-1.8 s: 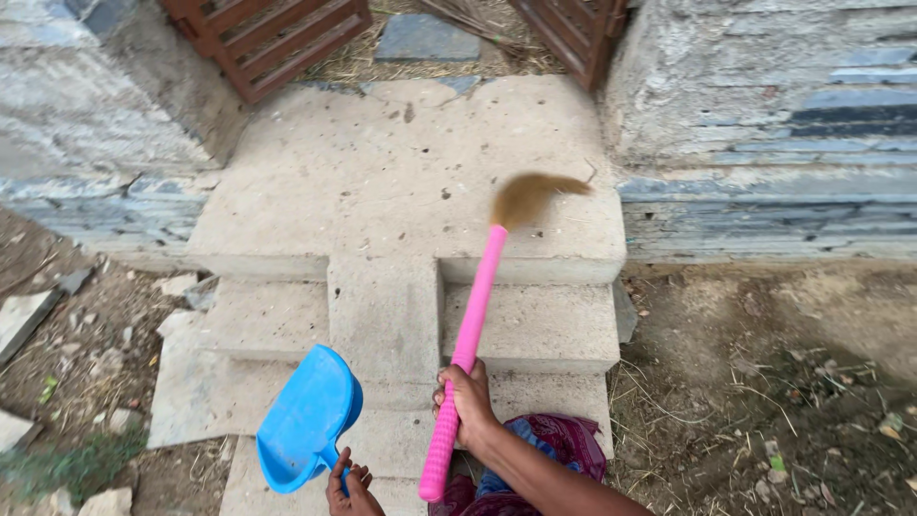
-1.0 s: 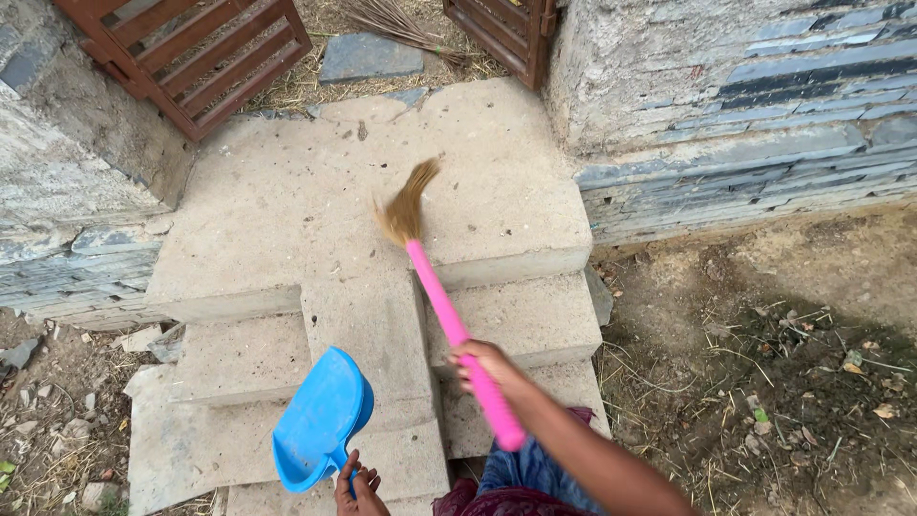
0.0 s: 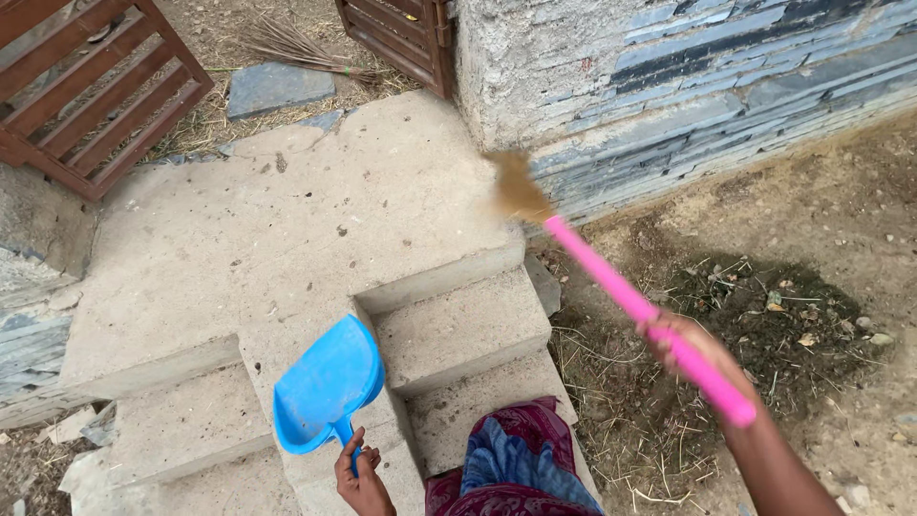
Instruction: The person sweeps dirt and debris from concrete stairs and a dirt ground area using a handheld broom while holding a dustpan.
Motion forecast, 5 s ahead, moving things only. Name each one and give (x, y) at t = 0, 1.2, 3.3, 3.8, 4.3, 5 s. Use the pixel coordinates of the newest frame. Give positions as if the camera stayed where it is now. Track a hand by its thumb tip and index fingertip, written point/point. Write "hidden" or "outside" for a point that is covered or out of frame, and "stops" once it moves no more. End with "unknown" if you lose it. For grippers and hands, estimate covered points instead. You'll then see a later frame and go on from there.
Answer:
grass broom with pink handle: (602, 272) (596, 216) (248, 504) (194, 506) (162, 515) outside
blue plastic dustpan: (328, 390) (375, 415) hidden outside outside outside
left hand: (362, 452)/(358, 434) (423, 462)/(412, 447) unknown
right hand: (652, 319)/(638, 315) (587, 272)/(577, 264) outside outside outside outside

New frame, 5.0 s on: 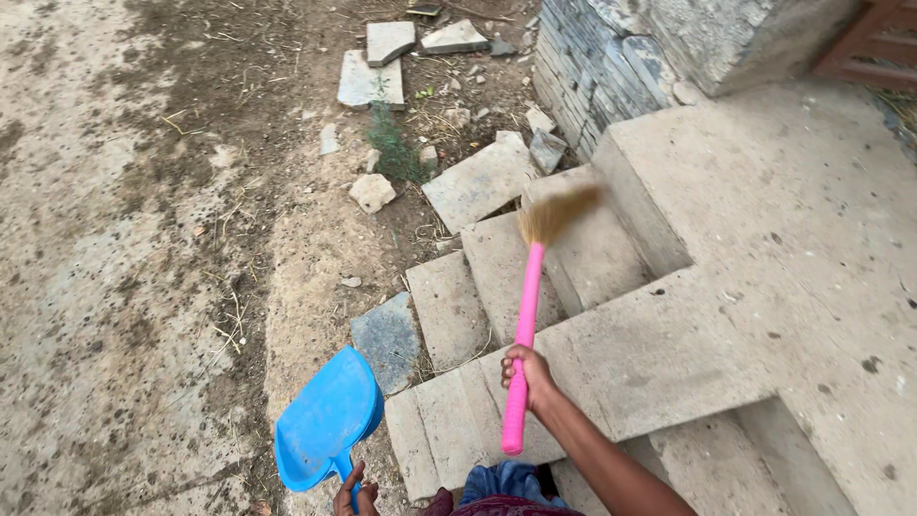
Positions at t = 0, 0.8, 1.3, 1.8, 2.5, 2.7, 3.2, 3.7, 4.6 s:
grass broom with pink handle: (530, 298) (504, 261) (472, 270) (481, 276) (473, 276) (463, 294) (460, 267) (461, 271) (464, 278)
blue plastic dustpan: (328, 421) (326, 306) (285, 264) (344, 239) (398, 175) (402, 171) (372, 156) (373, 155) (363, 155)
left hand: (367, 476)/(358, 453) (318, 379)/(324, 367) (250, 325)/(259, 319) (300, 290)/(308, 284) (351, 210)/(360, 205) (349, 204)/(357, 200) (322, 182)/(330, 179) (323, 186)/(332, 184) (318, 188)/(326, 185)
right hand: (512, 345)/(514, 349) (494, 311)/(491, 305) (441, 300)/(443, 301) (439, 297)/(441, 301) (425, 309)/(443, 316) (417, 308)/(437, 316) (413, 285)/(443, 293) (407, 298)/(439, 299) (408, 294)/(444, 298)

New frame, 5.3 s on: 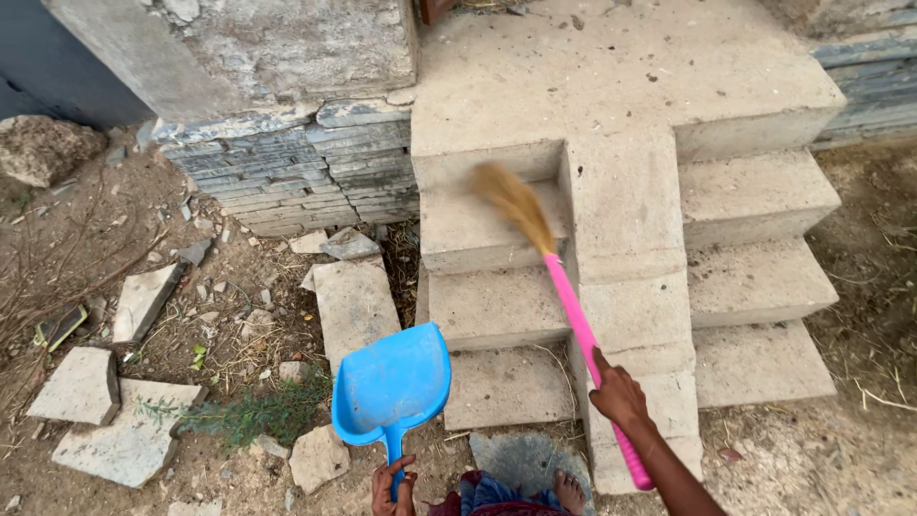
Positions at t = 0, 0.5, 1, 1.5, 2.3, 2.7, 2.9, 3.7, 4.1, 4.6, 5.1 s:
grass broom with pink handle: (576, 315) (578, 303) (515, 311) (466, 322) (588, 410) (586, 408) (599, 415) (560, 393) (591, 400) (559, 395) (508, 392)
blue plastic dustpan: (391, 388) (386, 394) (389, 393) (389, 384) (398, 392) (399, 396) (385, 405) (364, 438) (340, 439) (375, 400) (371, 390)
left hand: (403, 468)/(406, 455) (405, 476)/(408, 461) (403, 476)/(405, 460) (404, 468)/(407, 450) (404, 482)/(407, 468) (407, 487)/(411, 473) (398, 500)/(402, 483) (386, 504)/(384, 483) (368, 507)/(349, 482) (387, 488)/(373, 458) (385, 476)/(369, 447)
right hand: (593, 386)/(593, 337) (580, 376)/(591, 332) (540, 390)/(546, 346) (496, 381)/(493, 354) (619, 483)/(622, 438) (623, 483)/(625, 438) (617, 484)/(619, 453) (603, 473)/(590, 426) (600, 471)/(607, 437) (611, 475)/(610, 429) (564, 470)/(558, 422)

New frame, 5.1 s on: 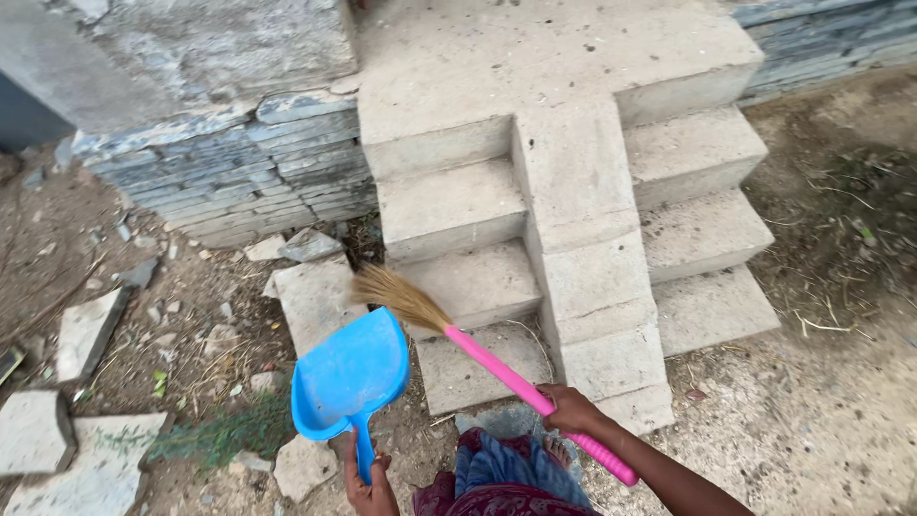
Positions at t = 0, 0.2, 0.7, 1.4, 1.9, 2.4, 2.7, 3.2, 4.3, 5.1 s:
grass broom with pink handle: (487, 361) (506, 316) (634, 330) (667, 439) (649, 447) (716, 492) (669, 476) (717, 434) (746, 403) (729, 261)
blue plastic dustpan: (350, 378) (335, 376) (372, 345) (453, 332) (547, 382) (567, 389) (577, 384) (562, 368) (521, 290) (444, 296)
left hand: (375, 460)/(355, 434) (377, 460)/(336, 439) (394, 429)/(360, 403) (451, 423)/(429, 385) (525, 474)/(507, 429) (546, 481)/(534, 437) (553, 473)/(540, 432) (544, 452)/(531, 414) (500, 368)/(493, 335) (453, 363)/(435, 333)
right hand: (549, 426)/(538, 383) (553, 393)/(550, 349) (633, 364)/(629, 369) (671, 470)/(659, 468) outside/(666, 504) outside outside outside/(722, 496) (709, 446)/(727, 437) (717, 354)/(738, 327)

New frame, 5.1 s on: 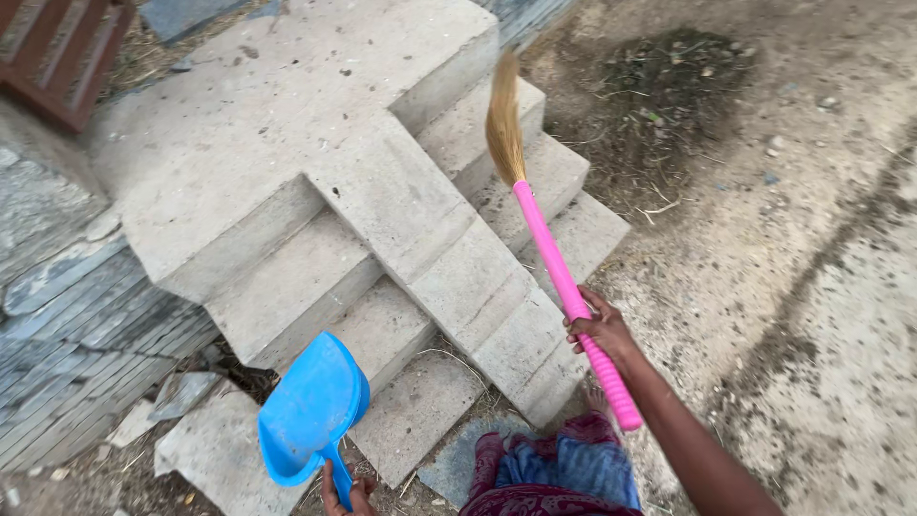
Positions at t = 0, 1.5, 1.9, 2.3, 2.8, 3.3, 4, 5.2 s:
grass broom with pink handle: (542, 236) (560, 159) (596, 142) (630, 225) (629, 216) (619, 221) (639, 195) (674, 172)
blue plastic dustpan: (312, 411) (451, 442) (469, 442) (530, 450) (572, 414) (600, 345) (640, 342) (667, 335)
left hand: (355, 475)/(322, 455) (517, 454)/(474, 469) (547, 471)/(503, 493) (614, 474)/(573, 490) (650, 444)/(607, 457) (685, 376)/(651, 388) (727, 366)/(695, 377) (752, 361)/(719, 369)
right hand: (571, 327)/(579, 288) (606, 186)/(595, 171) (608, 182)/(599, 176) (664, 254)/(646, 248) (656, 264)/(644, 258) (657, 245)/(642, 237) (678, 220)/(662, 220) (704, 201)/(689, 195)

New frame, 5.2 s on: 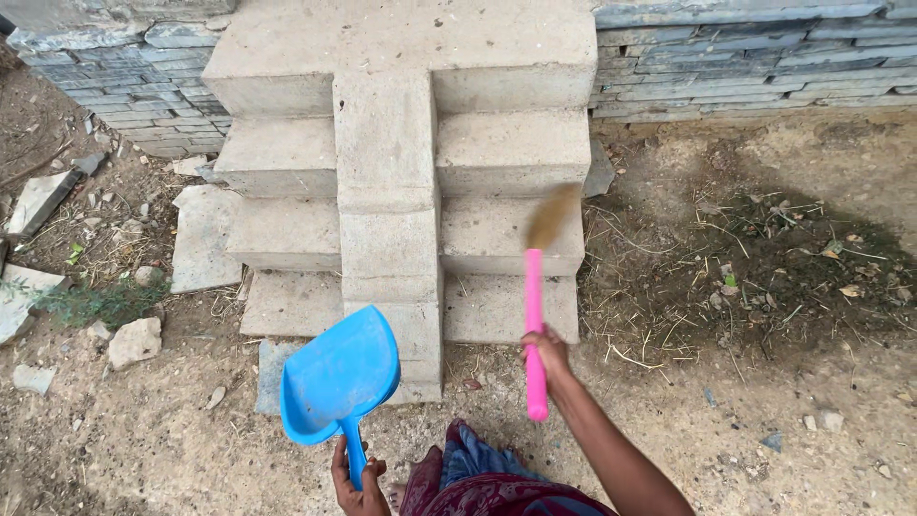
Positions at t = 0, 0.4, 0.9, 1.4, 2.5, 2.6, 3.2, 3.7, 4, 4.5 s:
grass broom with pink handle: (534, 294) (508, 292) (528, 322) (506, 419) (485, 396) (474, 391) (497, 392) (548, 385) (493, 395) (537, 384)
blue plastic dustpan: (340, 378) (343, 394) (330, 437) outside outside outside outside outside outside outside
left hand: (368, 461)/(342, 438) (376, 484)/(345, 461) outside/(339, 508) outside outside outside outside outside outside outside
right hand: (526, 338)/(531, 325) (487, 332)/(490, 325) (508, 367)/(511, 363) (494, 454)/(493, 448) (477, 432)/(477, 434) (481, 429)/(480, 431) (511, 428)/(512, 425) (528, 417)/(526, 417) (513, 451)/(514, 434) (539, 417)/(538, 417)

